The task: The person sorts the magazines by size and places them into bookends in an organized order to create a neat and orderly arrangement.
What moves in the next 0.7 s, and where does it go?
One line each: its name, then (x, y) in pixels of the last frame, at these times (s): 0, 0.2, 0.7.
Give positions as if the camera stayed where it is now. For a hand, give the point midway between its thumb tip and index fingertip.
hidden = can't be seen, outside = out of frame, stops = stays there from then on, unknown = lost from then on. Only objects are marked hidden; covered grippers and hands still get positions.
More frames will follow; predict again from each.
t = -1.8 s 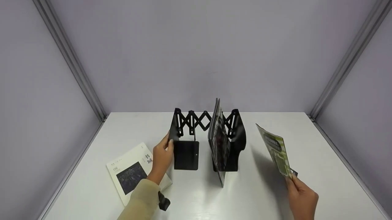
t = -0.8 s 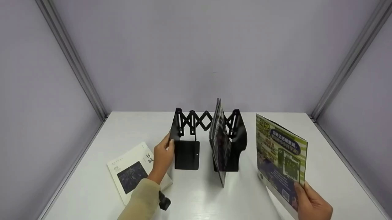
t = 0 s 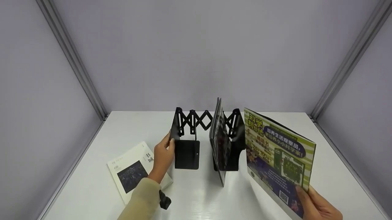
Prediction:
magazine with green back and dark front cover: (278, 161) (273, 160) (261, 154)
right hand: (300, 177) (297, 176) (282, 169)

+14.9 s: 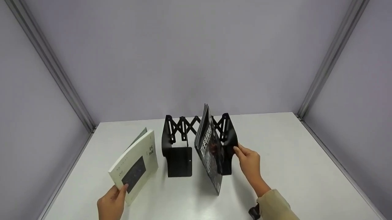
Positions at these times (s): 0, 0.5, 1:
white magazine with dark cover picture: (135, 170) (137, 180) hidden
left hand: (127, 181) (127, 195) unknown

